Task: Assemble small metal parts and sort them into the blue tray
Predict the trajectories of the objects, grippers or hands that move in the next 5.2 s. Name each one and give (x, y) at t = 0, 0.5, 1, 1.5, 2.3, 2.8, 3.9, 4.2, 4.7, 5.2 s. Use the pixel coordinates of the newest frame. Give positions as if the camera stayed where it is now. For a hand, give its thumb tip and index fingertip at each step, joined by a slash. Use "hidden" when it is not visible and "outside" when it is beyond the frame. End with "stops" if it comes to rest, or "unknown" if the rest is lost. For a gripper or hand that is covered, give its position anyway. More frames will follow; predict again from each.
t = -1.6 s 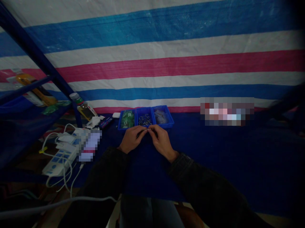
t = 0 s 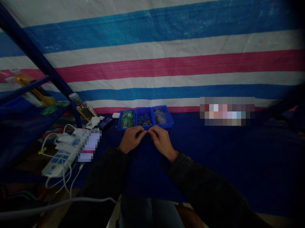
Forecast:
right hand: (149, 130)/(148, 136) (150, 131)/(145, 131) (151, 131)/(145, 131) (151, 129)/(148, 132) (153, 129)/(150, 130) (151, 129)/(149, 131) (152, 129)/(150, 131) (154, 129)/(150, 130) (153, 127)/(152, 130) (156, 125)/(157, 137)

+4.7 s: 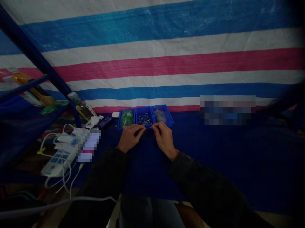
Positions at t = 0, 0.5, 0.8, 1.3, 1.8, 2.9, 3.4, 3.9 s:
thin metal pin: (148, 128) (149, 128) (140, 121) (138, 120) (140, 122) (142, 123) (143, 124) (148, 128)
left hand: (145, 130)/(146, 130) (145, 130)/(146, 130) (139, 125)/(139, 121) (136, 123)/(137, 121) (139, 125)/(140, 123) (140, 126)/(142, 124) (140, 127)/(142, 124) (146, 131)/(147, 128)
right hand: (153, 126)/(152, 130) (156, 124)/(156, 136) (150, 129)/(150, 134) (141, 140)/(138, 140) (141, 143)/(137, 144) (142, 141)/(140, 142) (146, 140)/(145, 141) (152, 129)/(149, 129)

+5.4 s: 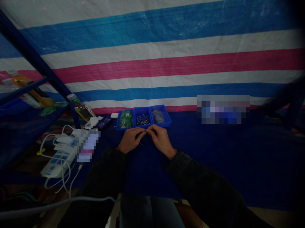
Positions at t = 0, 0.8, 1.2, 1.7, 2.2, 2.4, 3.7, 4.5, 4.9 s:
thin metal pin: (146, 130) (147, 130) (146, 129) (146, 129) (145, 130) (146, 130) (146, 128) (144, 125) (142, 125)
small metal sleeve: (142, 144) (142, 144) (142, 144) (142, 144) (142, 144) (142, 144) (142, 144) (142, 144) (142, 135)
left hand: (146, 133)/(147, 134) (145, 132)/(145, 134) (145, 132)/(146, 132) (144, 131)/(146, 130) (145, 132)/(147, 131) (145, 133)/(147, 132) (143, 130)/(143, 130) (142, 129)/(144, 126) (141, 128)/(143, 126)
right hand: (147, 130)/(147, 134) (150, 126)/(151, 133) (148, 128)/(149, 133) (150, 129)/(147, 129) (147, 130)/(146, 132) (147, 129)/(147, 132) (151, 127)/(149, 126) (143, 144)/(145, 144) (146, 134)/(145, 136)

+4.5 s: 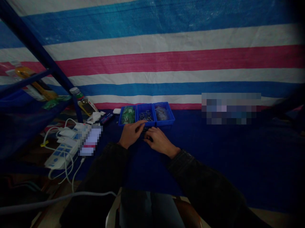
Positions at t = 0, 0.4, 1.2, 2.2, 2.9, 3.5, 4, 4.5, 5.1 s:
small metal sleeve: (144, 140) (145, 131) hidden hidden hidden hidden hidden hidden hidden
left hand: (144, 125)/(147, 122) (144, 124)/(145, 122) (148, 129)/(149, 128) (146, 127)/(147, 127) (147, 128)/(148, 128) (147, 128)/(147, 127) (145, 126)/(145, 126) (147, 128)/(148, 129) (148, 129)/(149, 129)
right hand: (145, 141)/(146, 140) (148, 131)/(148, 133) (151, 127)/(147, 129) (152, 125)/(150, 127) (150, 126)/(149, 130) (152, 125)/(151, 129) (154, 124)/(152, 125) (151, 127)/(149, 129) (150, 126)/(151, 131)

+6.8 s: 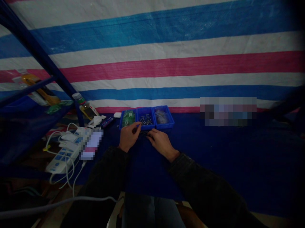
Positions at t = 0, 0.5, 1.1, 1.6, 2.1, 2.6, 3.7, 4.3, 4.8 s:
thin metal pin: (142, 124) (145, 125) (148, 130) stops
left hand: (141, 126)/(142, 124) (143, 127)/(145, 126) (147, 131)/(147, 132) (147, 132)/(149, 132) (146, 131)/(148, 131) stops
right hand: (148, 137)/(148, 137) (148, 137)/(148, 137) (151, 131)/(149, 132) (151, 131)/(148, 132) (151, 130)/(149, 129) (151, 131)/(148, 128) (151, 131)/(149, 130) (154, 127)/(153, 132) (153, 126)/(154, 134)

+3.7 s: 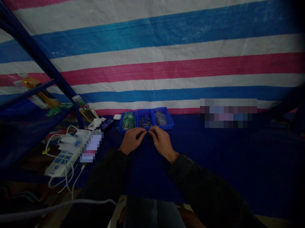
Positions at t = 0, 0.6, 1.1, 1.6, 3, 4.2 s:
thin metal pin: (148, 131) (149, 131) (148, 131) (148, 131) (147, 131) (142, 126)
left hand: (146, 133)/(147, 133) (146, 133)/(147, 133) (146, 133)/(146, 132) (146, 133)/(145, 134) (144, 131)/(146, 133) (141, 127)/(140, 125)
right hand: (151, 133)/(148, 132) (153, 129)/(152, 134) (152, 128)/(154, 136) (151, 131)/(150, 134) (152, 131)/(149, 130) (151, 133)/(149, 133)

